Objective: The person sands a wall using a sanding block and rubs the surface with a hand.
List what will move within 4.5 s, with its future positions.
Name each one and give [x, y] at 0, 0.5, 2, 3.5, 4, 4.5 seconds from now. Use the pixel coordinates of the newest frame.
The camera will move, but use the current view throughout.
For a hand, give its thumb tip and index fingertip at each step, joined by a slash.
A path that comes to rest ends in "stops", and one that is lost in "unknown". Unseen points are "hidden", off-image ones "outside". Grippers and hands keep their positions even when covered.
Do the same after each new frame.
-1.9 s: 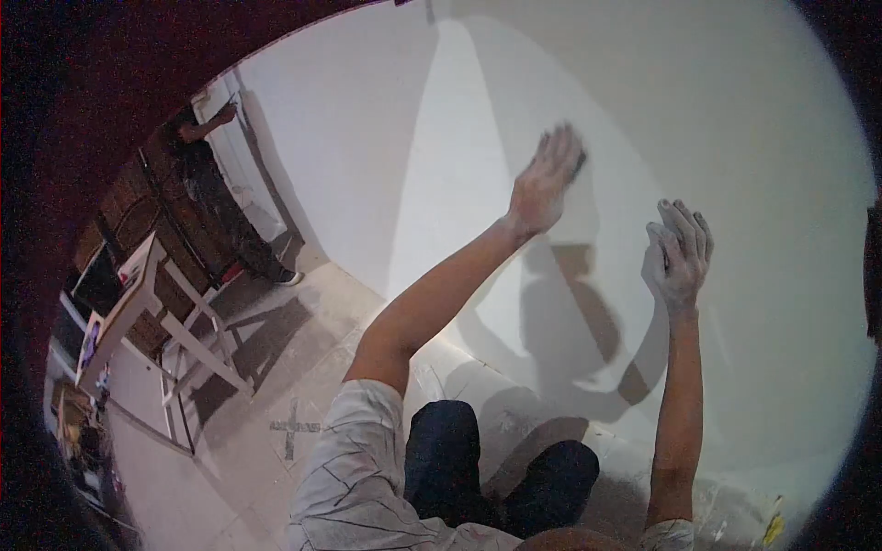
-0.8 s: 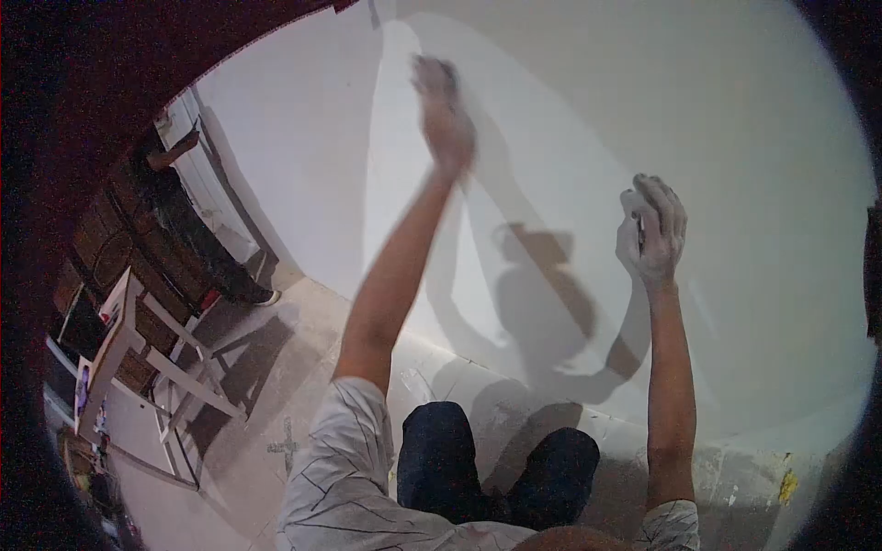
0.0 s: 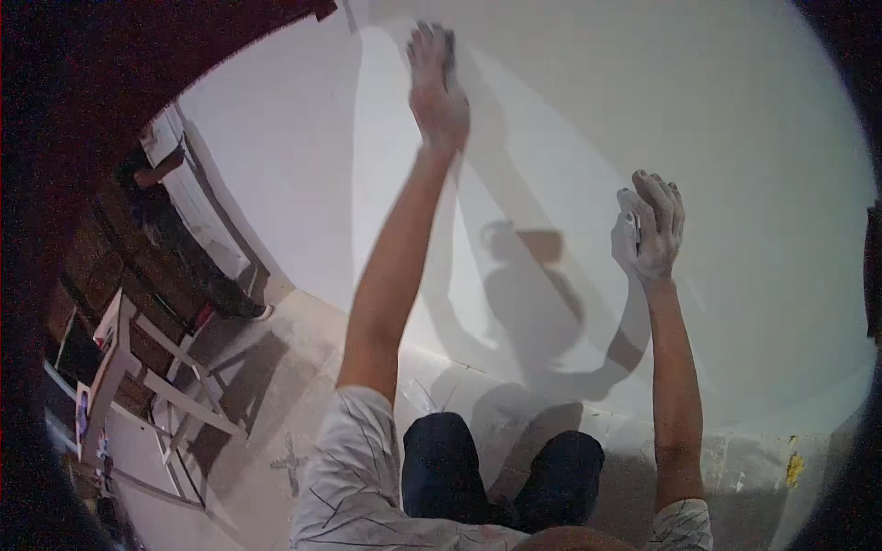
dark gray folded sandpaper: [437, 48] [415, 37] [518, 256] [427, 100] [433, 5] hidden
left hand: [444, 66]/[443, 26] [414, 61]/[395, 22] [512, 254]/[510, 241] [370, 249]/[389, 237] [386, 245]/[410, 242] [397, 246]/[420, 241]
right hand: [636, 213]/[629, 193] [632, 212]/[626, 196] [618, 241]/[613, 232] [433, 98]/[408, 80] [443, 30]/[423, 6] outside

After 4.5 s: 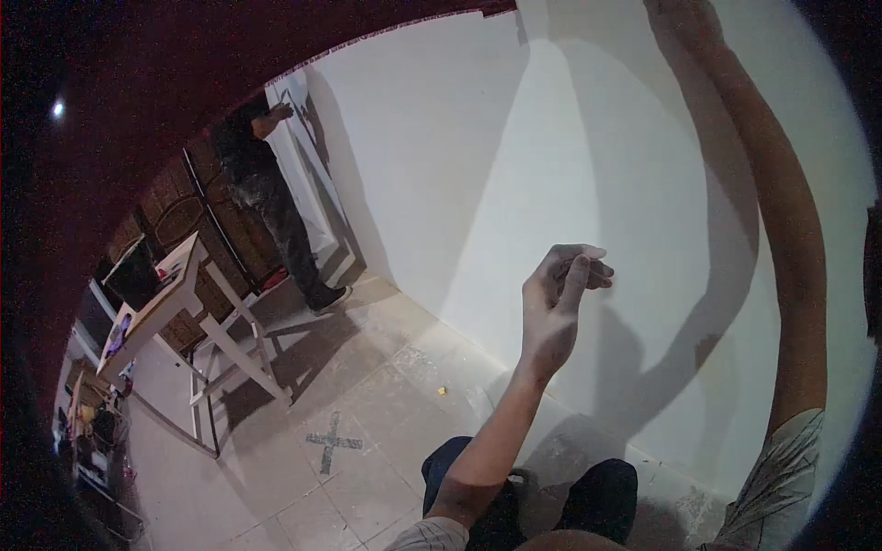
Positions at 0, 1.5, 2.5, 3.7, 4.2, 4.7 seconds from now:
dark gray folded sandpaper: hidden [615, 121] [641, 17] [610, 105] [599, 264] hidden
left hand: [584, 254]/[597, 254] [560, 280]/[568, 278] [560, 277]/[575, 268] [566, 259]/[578, 247] [541, 261]/[558, 251] [502, 253]/[518, 245]
right hand: outside [627, 134]/[609, 114] [630, 33]/[617, 5] [611, 115]/[605, 101] [605, 274]/[591, 262] [658, 33]/[661, 11]

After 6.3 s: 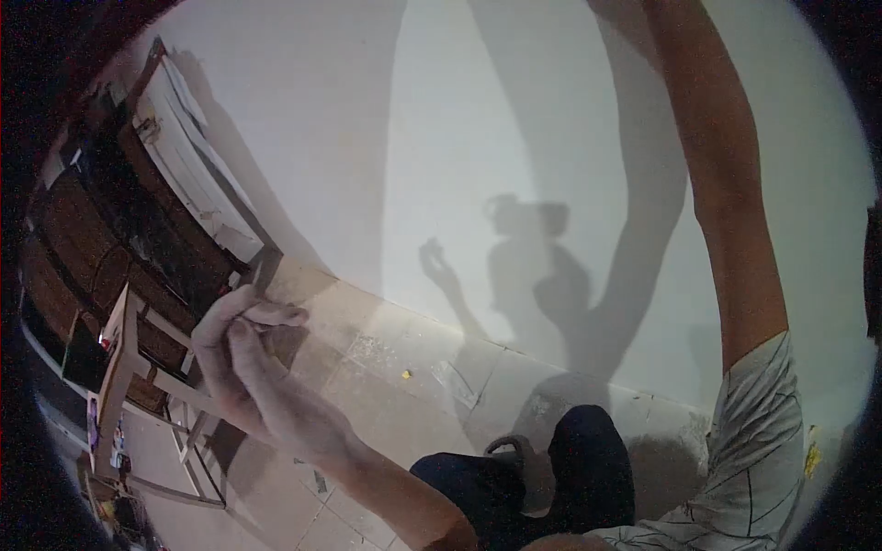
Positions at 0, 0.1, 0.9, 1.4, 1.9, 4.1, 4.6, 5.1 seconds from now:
dark gray folded sandpaper: hidden hidden hidden [542, 185] [501, 152] hidden [594, 311] hidden

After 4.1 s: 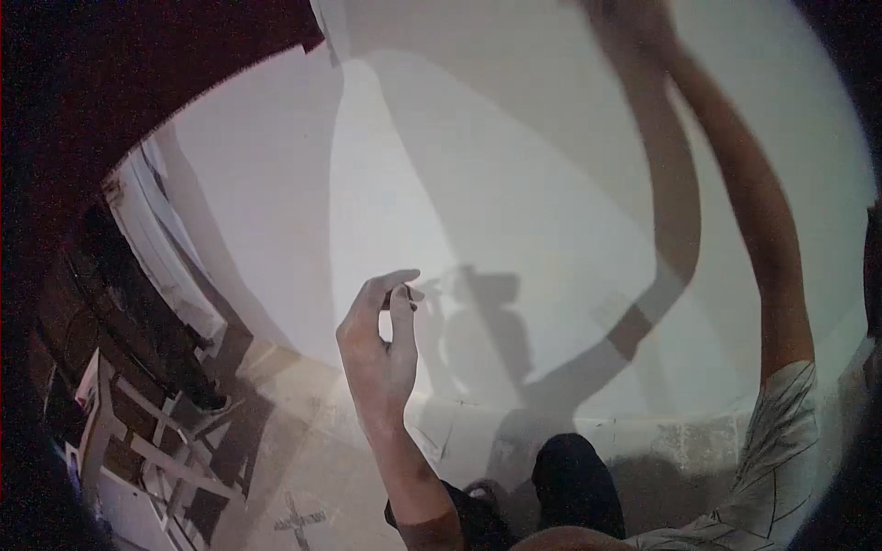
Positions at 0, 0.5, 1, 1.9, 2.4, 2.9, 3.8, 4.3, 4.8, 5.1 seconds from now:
dark gray folded sandpaper: hidden [520, 350] hidden hidden [576, 345] [695, 245] [706, 325] [673, 322] [674, 315] [687, 322]
left hand: [397, 287]/[411, 279] [359, 321]/[372, 304] [379, 303]/[389, 288] unknown
right hand: outside [504, 329]/[504, 309] [545, 14]/outside unknown

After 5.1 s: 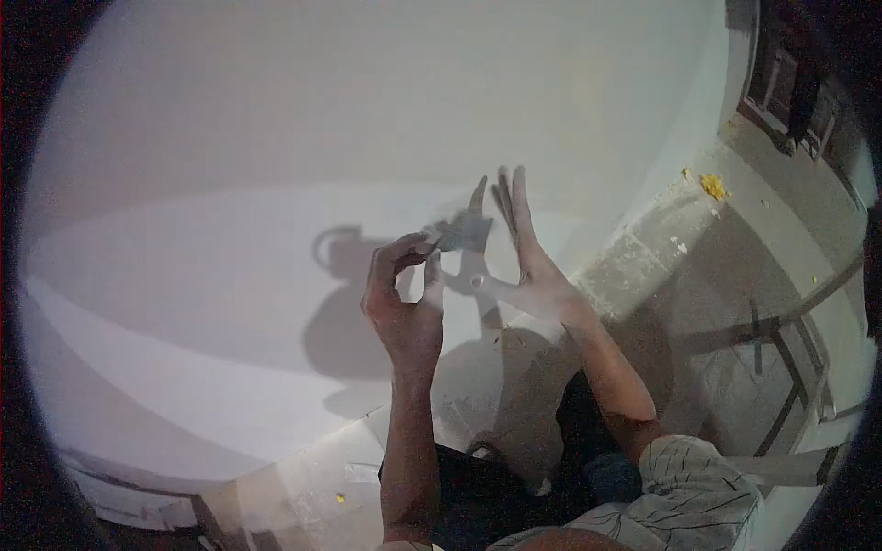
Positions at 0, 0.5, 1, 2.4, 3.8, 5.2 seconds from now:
dark gray folded sandpaper: [463, 231] [577, 187] [499, 184] [472, 202] [581, 163] [349, 204]
left hand: [432, 259]/[423, 244] [366, 251]/[337, 238] [347, 261]/[298, 251] [423, 242]/[349, 206] [425, 247]/[354, 213] [348, 279]/[325, 272]
right hand: [473, 282]/[518, 174] [565, 188]/[569, 170] [485, 184]/[505, 169] [454, 191]/[467, 190] [571, 164]/[585, 147] [357, 220]/[337, 183]

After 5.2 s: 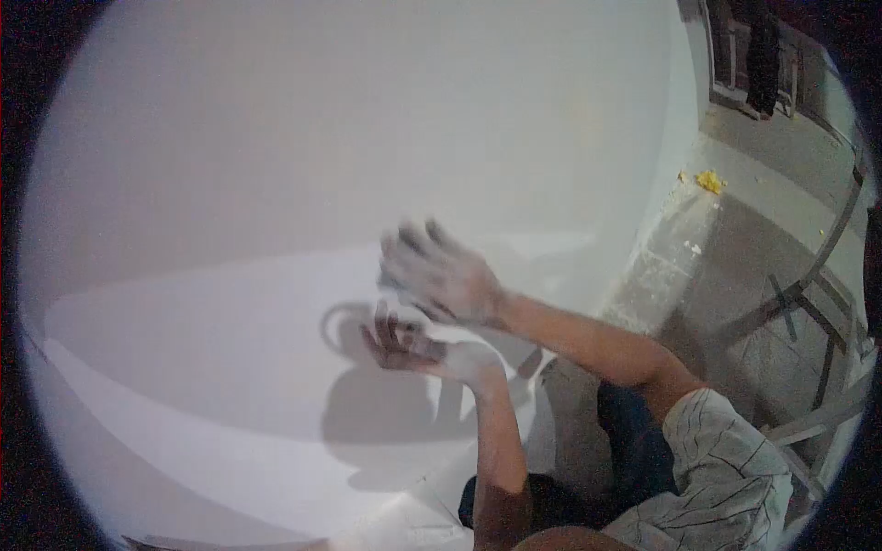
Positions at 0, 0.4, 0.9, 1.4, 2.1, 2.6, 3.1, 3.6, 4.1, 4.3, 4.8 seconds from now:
dark gray folded sandpaper: [401, 264] [494, 21] outside [267, 36] outside [347, 1] outside outside outside outside outside
left hand: [407, 340]/[377, 338] [410, 338]/[385, 321] [444, 333]/[427, 313] [436, 335]/[422, 313] [439, 329]/[452, 314] [444, 314]/[457, 302] [434, 318]/[443, 308] [412, 328]/[424, 317] [430, 326]/[441, 314] [435, 323]/[441, 310] [432, 310]/[437, 294]
right hand: [410, 280]/[387, 244] [488, 51]/[486, 11] outside [293, 44]/[264, 39] [387, 16]/outside [347, 13]/outside [341, 2]/outside outside outside [466, 16]/outside outside

